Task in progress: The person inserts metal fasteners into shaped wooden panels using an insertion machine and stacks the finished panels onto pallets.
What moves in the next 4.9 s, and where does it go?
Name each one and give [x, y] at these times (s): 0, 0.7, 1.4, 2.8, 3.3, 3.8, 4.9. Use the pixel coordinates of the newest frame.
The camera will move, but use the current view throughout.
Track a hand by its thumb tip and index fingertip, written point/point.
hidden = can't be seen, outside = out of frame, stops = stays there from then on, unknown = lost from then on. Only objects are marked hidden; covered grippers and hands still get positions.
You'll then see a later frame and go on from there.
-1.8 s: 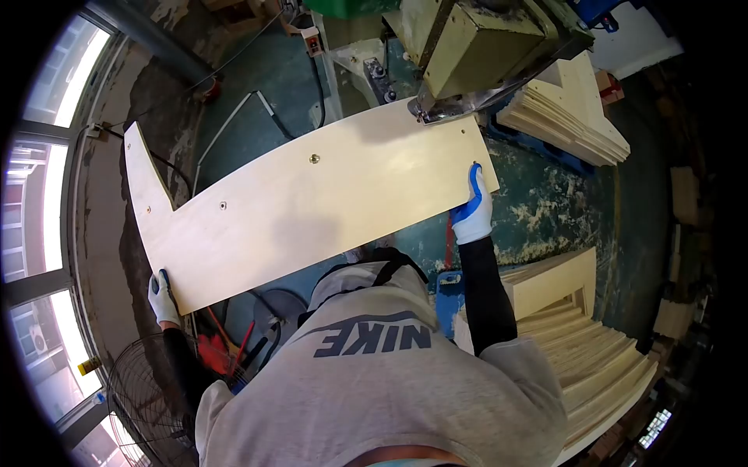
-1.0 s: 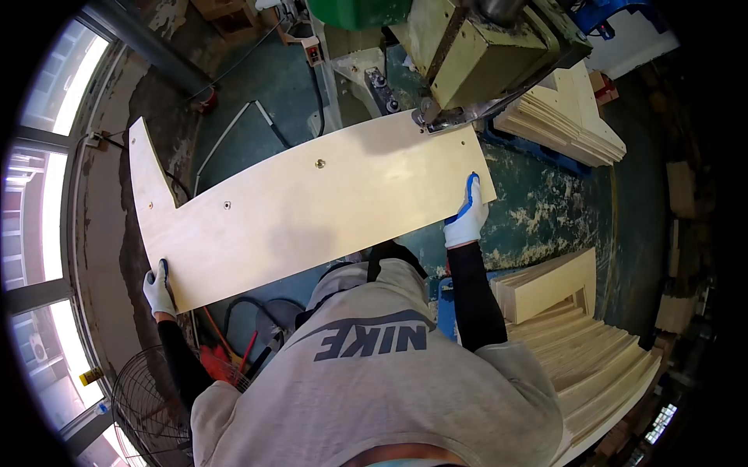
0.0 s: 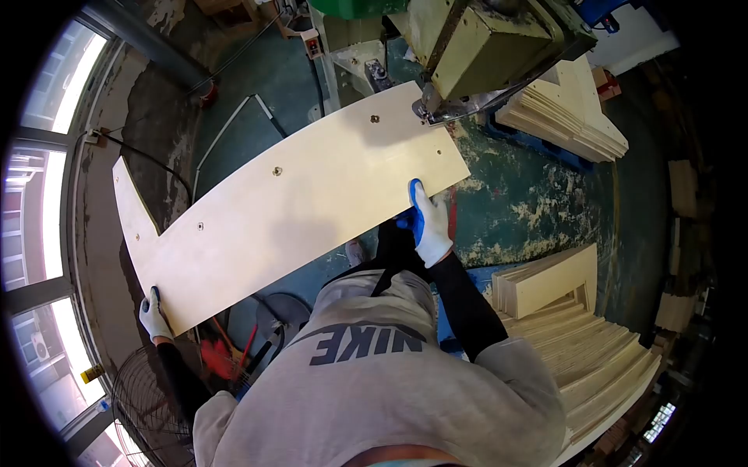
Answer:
L-shaped plain plywood panel: [267, 218] [253, 211] [249, 204] [595, 181] [602, 109] [582, 71] [578, 73]
left hand: [152, 290]/[158, 299] [151, 293]/[156, 307] [140, 284]/[146, 295] [526, 201]/[519, 207] [572, 121]/[571, 119] [569, 100]/[566, 98] [569, 109]/[566, 109]
right hand: [421, 183]/[412, 183] [404, 162]/[398, 173] [398, 163]/[393, 175] [579, 207]/[589, 195] [599, 127]/[594, 127] [581, 85]/[578, 87] [590, 107]/[597, 108]

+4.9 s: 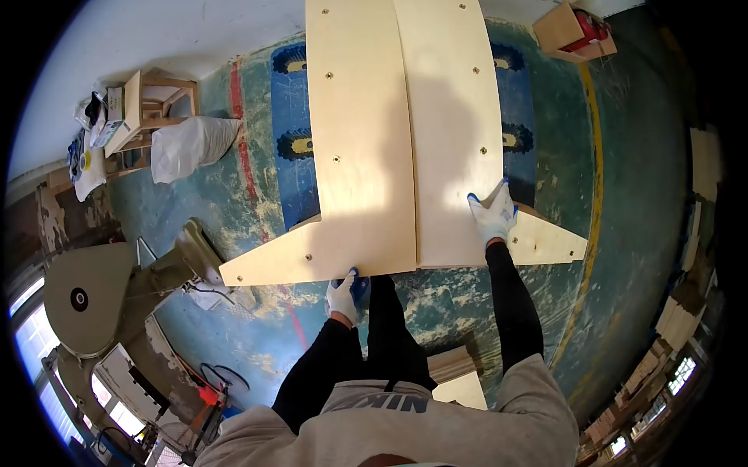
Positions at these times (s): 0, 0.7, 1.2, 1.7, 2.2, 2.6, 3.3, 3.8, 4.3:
L-shaped plain plywood panel: [365, 163] [346, 127] stops
L-shaped knotty plywood panel: [462, 392] [462, 392] [462, 392] [462, 392] [462, 392] [429, 369] [426, 347] [313, 363] [223, 349]
left hand: [354, 271]/[350, 267] [309, 340]/[310, 344] [299, 406]/[303, 404] [286, 423]/[289, 418] [359, 447]/[364, 443] [431, 420]/[439, 421] [464, 405]/[472, 398] outside outside
right hand: [471, 197]/[508, 181] [452, 204]/[462, 187] [232, 384]/[228, 374] [156, 450]/[150, 444] [298, 456]/[300, 452] [383, 418]/[384, 413] [382, 414]/[384, 409] [250, 402]/[258, 395] [280, 429]/[263, 415]

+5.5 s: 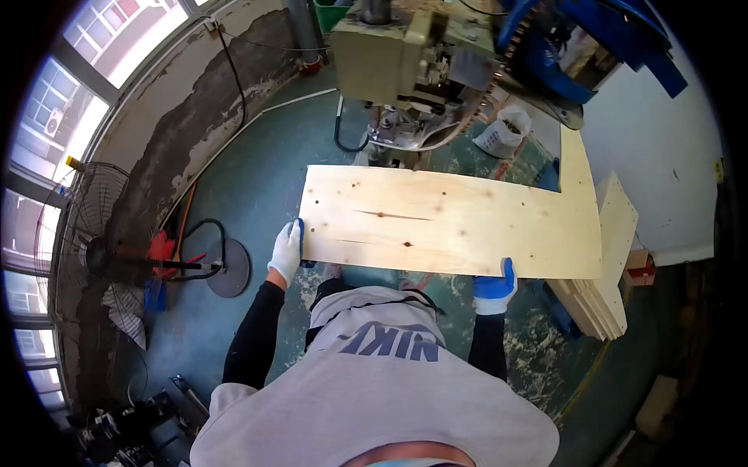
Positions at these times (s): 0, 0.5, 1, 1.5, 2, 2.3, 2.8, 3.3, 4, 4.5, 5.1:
L-shaped knotty plywood panel: [479, 225] [416, 216] [412, 193] [405, 189] [419, 186] [447, 195] [457, 201] [450, 193] [454, 200] [447, 192] [342, 186]
left hand: [295, 221]/[302, 226] [287, 180]/[292, 190] [304, 150]/[309, 139] [305, 158]/[311, 143] [320, 158]/[327, 146] [345, 154]/[349, 144] [345, 154]/[352, 144] [336, 153]/[340, 164] [352, 144]/[350, 157] [339, 153]/[342, 162] [238, 129]/[250, 125]
right hand: [506, 259]/[497, 244] [468, 276]/[463, 262] [474, 264]/[474, 252] [469, 267]/[468, 254] [490, 269]/[487, 256] [505, 273]/[502, 262] [509, 279]/[505, 266] [504, 279]/[502, 265] [502, 277]/[501, 263] [502, 280]/[498, 266] [382, 247]/[376, 233]

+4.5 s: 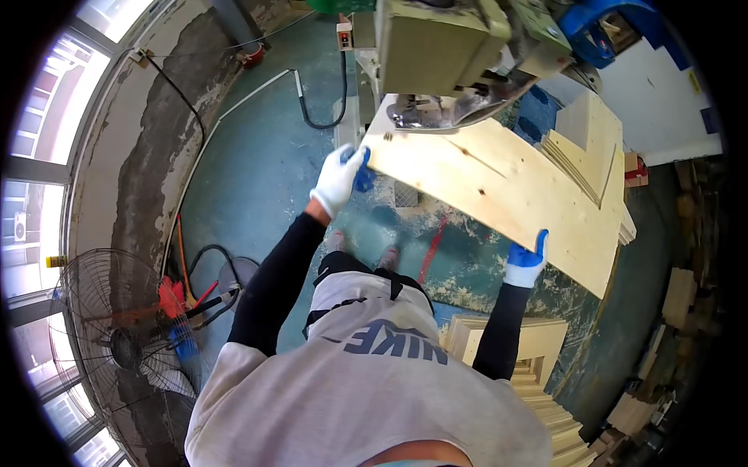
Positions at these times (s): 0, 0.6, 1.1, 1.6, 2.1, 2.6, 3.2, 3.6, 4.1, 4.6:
L-shaped knotty plywood panel: [510, 177] [398, 193] [404, 169] [402, 170] [368, 168] [329, 163] [332, 142] [331, 145] [337, 141] [273, 158]
left hand: [363, 150]/[366, 158] [229, 157]/[239, 147] [241, 130]/[250, 121] [248, 116]/[257, 111] [191, 123]/[217, 114] [157, 179]/[187, 162] [282, 154]/[299, 151] [286, 157]/[302, 154] [285, 142]/[301, 135] [202, 163]/[211, 150]
right hand: [547, 233]/[538, 219] [438, 235]/[425, 221] [438, 211]/[432, 199] [481, 241]/[476, 221] [465, 251]/[466, 238] [415, 222]/[417, 207] [418, 204]/[414, 191] [430, 216]/[425, 205] [511, 226]/[506, 220] [425, 211]/[417, 215]

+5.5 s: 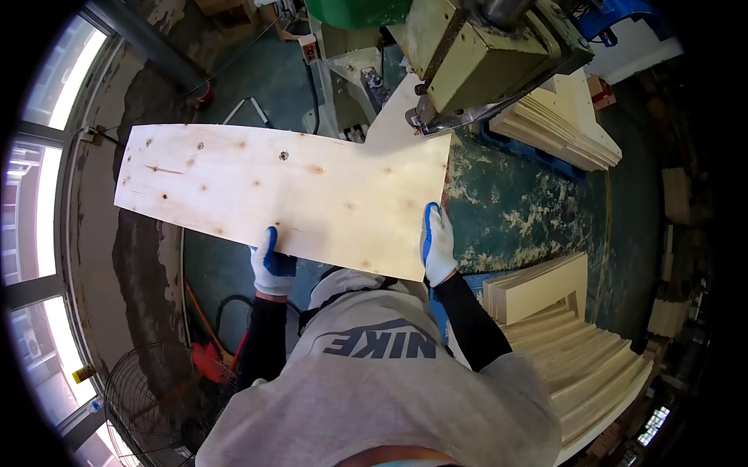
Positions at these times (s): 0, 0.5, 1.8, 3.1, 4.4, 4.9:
L-shaped knotty plywood panel: [280, 196] [269, 201] [271, 226] [211, 296] [207, 301] [504, 239]
left hand: [270, 230]/[261, 209] [286, 230]/[272, 212] [282, 240]/[265, 216] [187, 279]/[187, 255] [182, 306]/[190, 278] [431, 237]/[437, 232]
right hand: [430, 207]/[426, 206] [421, 130]/[408, 131] [509, 197]/[508, 186] [386, 206]/[383, 213] [362, 249]/[352, 250] [573, 210]/[567, 212]

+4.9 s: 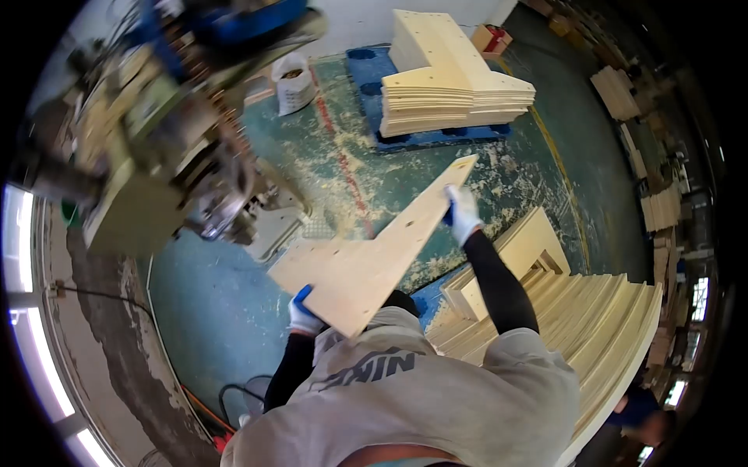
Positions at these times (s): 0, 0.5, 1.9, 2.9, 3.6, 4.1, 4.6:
L-shaped knotty plywood panel: [333, 274] [501, 92] [467, 45] [513, 111] hidden hidden hidden
L-shaped pale plywood panel: [517, 249] [517, 249] [517, 249] [517, 249] [528, 264] [562, 249] [573, 230]
left hand: [306, 289]/[317, 280] [475, 117]/[472, 110] [475, 99]/[472, 103] [534, 233]/[532, 238] [540, 238]/[540, 251] [572, 217]/[567, 218] [592, 216]/[588, 217]
right hand: [449, 187]/[444, 194] [548, 136]/[554, 135] [476, 62]/[478, 59] [502, 178]/[499, 181] [526, 234]/[523, 232] [551, 249]/[546, 247] [565, 241]/[559, 241]

